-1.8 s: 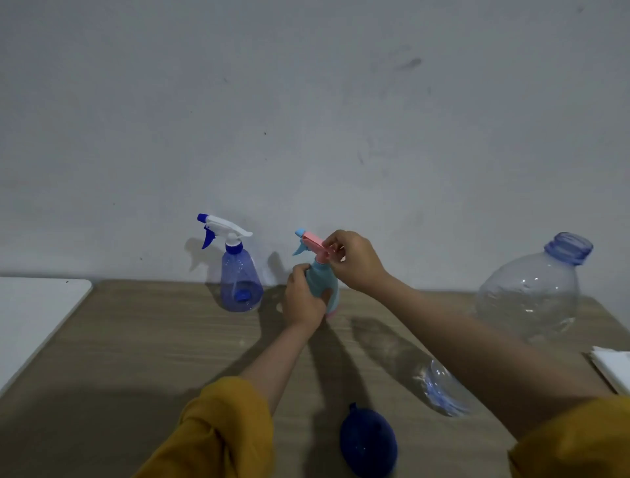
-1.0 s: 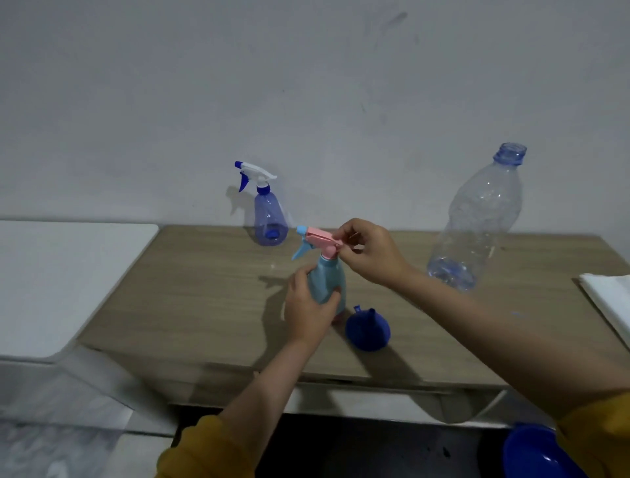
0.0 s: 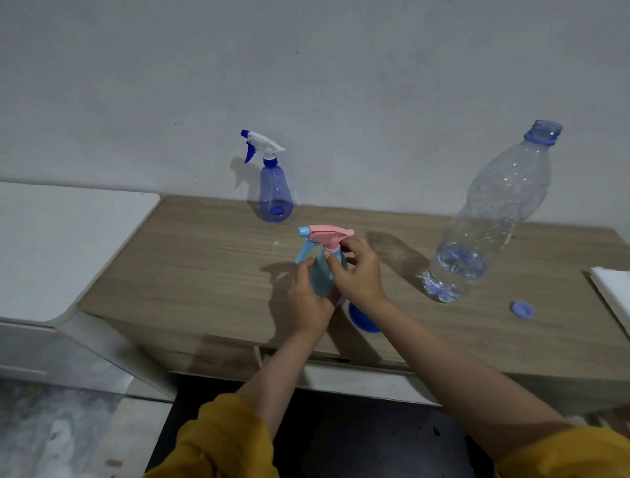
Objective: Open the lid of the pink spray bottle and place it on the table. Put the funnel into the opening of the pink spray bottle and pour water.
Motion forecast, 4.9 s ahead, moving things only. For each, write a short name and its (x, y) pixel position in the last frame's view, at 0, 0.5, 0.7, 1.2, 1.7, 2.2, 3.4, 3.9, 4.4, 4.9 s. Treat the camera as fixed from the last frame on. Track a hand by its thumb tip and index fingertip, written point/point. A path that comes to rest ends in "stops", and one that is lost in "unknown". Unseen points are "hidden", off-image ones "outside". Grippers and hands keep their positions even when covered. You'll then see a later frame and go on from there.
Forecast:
pink spray nozzle with blue trigger: (327, 236) (331, 238) (334, 239) (327, 237) (332, 237) (330, 236) (390, 172) (383, 264) stops
blue funnel: (363, 317) (363, 317) (363, 317) (363, 317) (363, 317) (363, 317) (363, 317) (363, 317) (367, 311) (382, 255)
right hand: (327, 253)/(331, 242) (323, 257)/(333, 244) (326, 256)/(333, 239) (318, 251)/(334, 240) (323, 256)/(334, 244) (320, 252)/(334, 242) (388, 195)/(404, 200) (390, 272)/(397, 277) (361, 326)/(356, 289) (371, 266)/(383, 232)

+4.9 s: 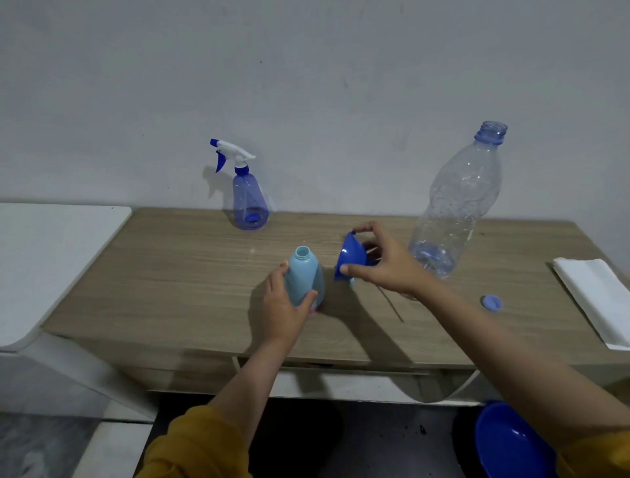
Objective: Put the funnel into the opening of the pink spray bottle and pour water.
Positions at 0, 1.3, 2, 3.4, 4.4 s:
light blue spray bottle with pink base: (305, 278) (302, 282) (312, 289) (305, 291) (303, 293)
blue funnel: (352, 257) (302, 238) stops
clear plastic water bottle: (457, 207) (457, 207) (457, 207) (447, 304) (451, 300)
left hand: (315, 292)/(287, 264) (316, 292)/(286, 266) (328, 240)/(278, 218) (327, 258)/(291, 222) (327, 258)/(291, 222)
right hand: (340, 269)/(351, 234) (298, 267)/(333, 222) (431, 193)/(516, 149) (360, 274)/(325, 213) (360, 275)/(320, 221)

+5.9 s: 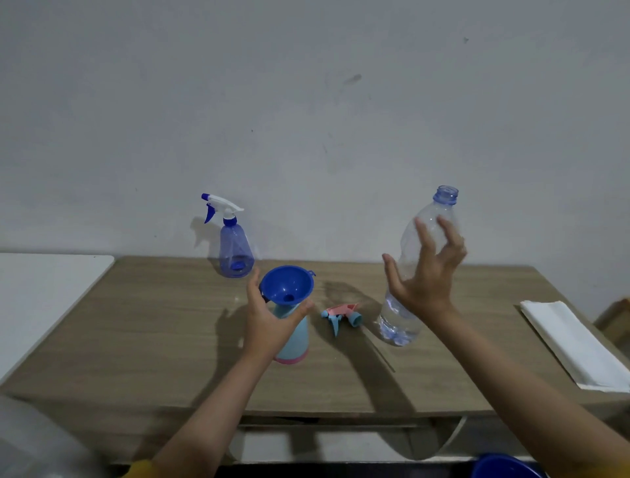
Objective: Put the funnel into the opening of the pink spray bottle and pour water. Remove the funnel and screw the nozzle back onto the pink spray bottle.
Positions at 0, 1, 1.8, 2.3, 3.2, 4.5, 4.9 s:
light blue spray bottle with pink base: (293, 335) (289, 322) stops
pink spray nozzle with blue trigger: (342, 312) (342, 312) (342, 312) (337, 311) (311, 217) (283, 276) (281, 281)
blue funnel: (287, 286) (293, 270) (321, 373) (312, 373) stops
left hand: (312, 304)/(263, 268) (305, 328)/(282, 303) (301, 328)/(280, 302) (301, 327)/(279, 301) (304, 328)/(281, 305) (303, 326)/(280, 303) (299, 330)/(280, 304)
right hand: (387, 251)/(417, 219) (296, 283)/(302, 249) (328, 374)/(361, 356) (345, 324)/(346, 312) (299, 234)/(319, 213) (274, 291)/(287, 269) (281, 301)/(291, 273)

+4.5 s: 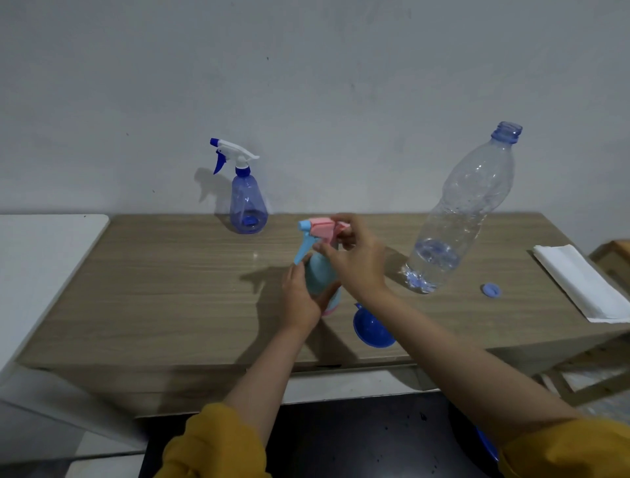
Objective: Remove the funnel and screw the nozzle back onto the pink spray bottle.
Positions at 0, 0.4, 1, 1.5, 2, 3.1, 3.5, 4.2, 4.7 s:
light blue spray bottle with pink base: (321, 278) (319, 278) (319, 280) (319, 281) (319, 279) (319, 280) (319, 281) (313, 280) (317, 292)
left hand: (342, 280)/(311, 258) (335, 284)/(311, 259) (336, 285)/(311, 259) (335, 285)/(314, 259) (334, 285)/(315, 258) (335, 285)/(311, 260) (333, 286)/(311, 259) (331, 281)/(309, 261) (307, 321)/(280, 287)
right hand: (315, 245)/(328, 221) (320, 255)/(330, 226) (315, 260)/(330, 244) (316, 258)/(331, 249) (319, 260)/(330, 248) (317, 258)/(324, 247) (316, 258)/(323, 247) (311, 256)/(323, 249) (311, 247)/(321, 237)

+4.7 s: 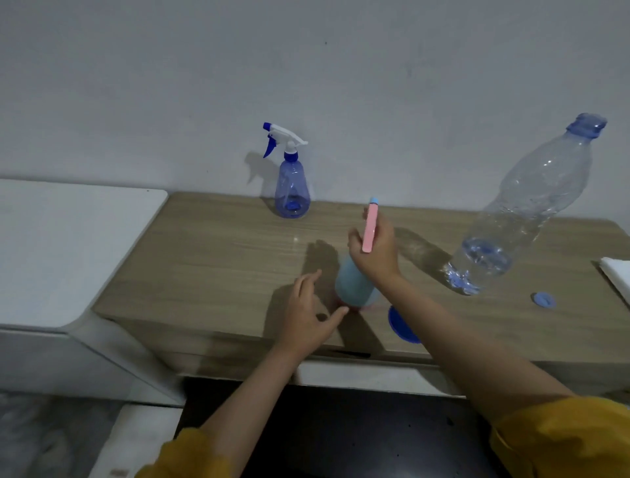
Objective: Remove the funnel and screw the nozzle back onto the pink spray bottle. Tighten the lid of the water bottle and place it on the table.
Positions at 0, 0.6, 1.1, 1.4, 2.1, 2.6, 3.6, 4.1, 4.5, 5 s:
light blue spray bottle with pink base: (355, 280) (366, 377) (355, 370) (388, 363) (387, 285) (378, 222) (355, 195) stops
pink spray nozzle with blue trigger: (370, 226) (326, 297) (310, 294) (352, 285) (388, 198) (383, 150) (355, 150) stops
left hand: (343, 306)/(319, 272) (275, 329)/(242, 307) (267, 331)/(232, 309) (286, 326)/(254, 302) (405, 315)/(370, 257) (392, 241)/(363, 199) (368, 208)/(342, 185) (390, 250)/(368, 227) (496, 264)/(462, 221) (542, 242)/(492, 197)
right hand: (353, 235)/(364, 227) (317, 312)/(323, 325) (305, 311)/(310, 316) (344, 300)/(343, 309) (366, 194)/(384, 182) (382, 162)/(387, 138) (367, 179)/(366, 156) (408, 301)/(412, 273) (503, 313)/(511, 301) (542, 305)/(531, 285)

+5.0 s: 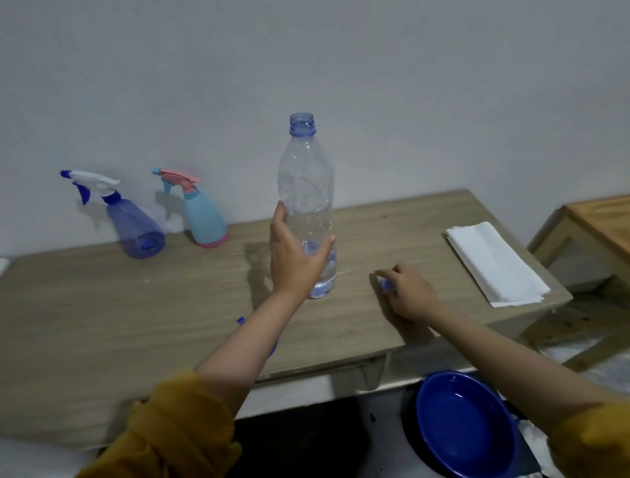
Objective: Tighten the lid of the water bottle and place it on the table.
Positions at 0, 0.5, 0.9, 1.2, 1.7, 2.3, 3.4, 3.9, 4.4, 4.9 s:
blue funnel: (262, 337) (262, 337) (262, 337) (262, 337) (262, 337) (262, 337) (264, 265) (267, 219) (269, 219) (277, 222)
clear plastic water bottle: (308, 205) (312, 212) (313, 210) (314, 211) (313, 211) (311, 213) (306, 166) (300, 153) (309, 151) (309, 151)
small blue bottle cap: (388, 285) (340, 131) (302, 118) (301, 119) (301, 121) (302, 122) (299, 65) (291, 84) (305, 79) (305, 79)
left hand: (334, 238)/(279, 204) (331, 185)/(263, 152) (333, 177)/(283, 144) (335, 176)/(284, 144) (334, 177)/(280, 145) (331, 190)/(270, 150) (279, 277)/(254, 256) (276, 231)/(259, 212) (291, 225)/(255, 207) (419, 245)/(404, 228)
right hand: (384, 291)/(377, 272) (338, 132)/(353, 134) (303, 119)/(285, 103) (288, 128)/(309, 117) (295, 122)/(301, 121) (283, 135)/(285, 117) (283, 137)/(306, 55) (274, 135)/(297, 77) (308, 167)/(341, 116) (455, 250)/(457, 246)

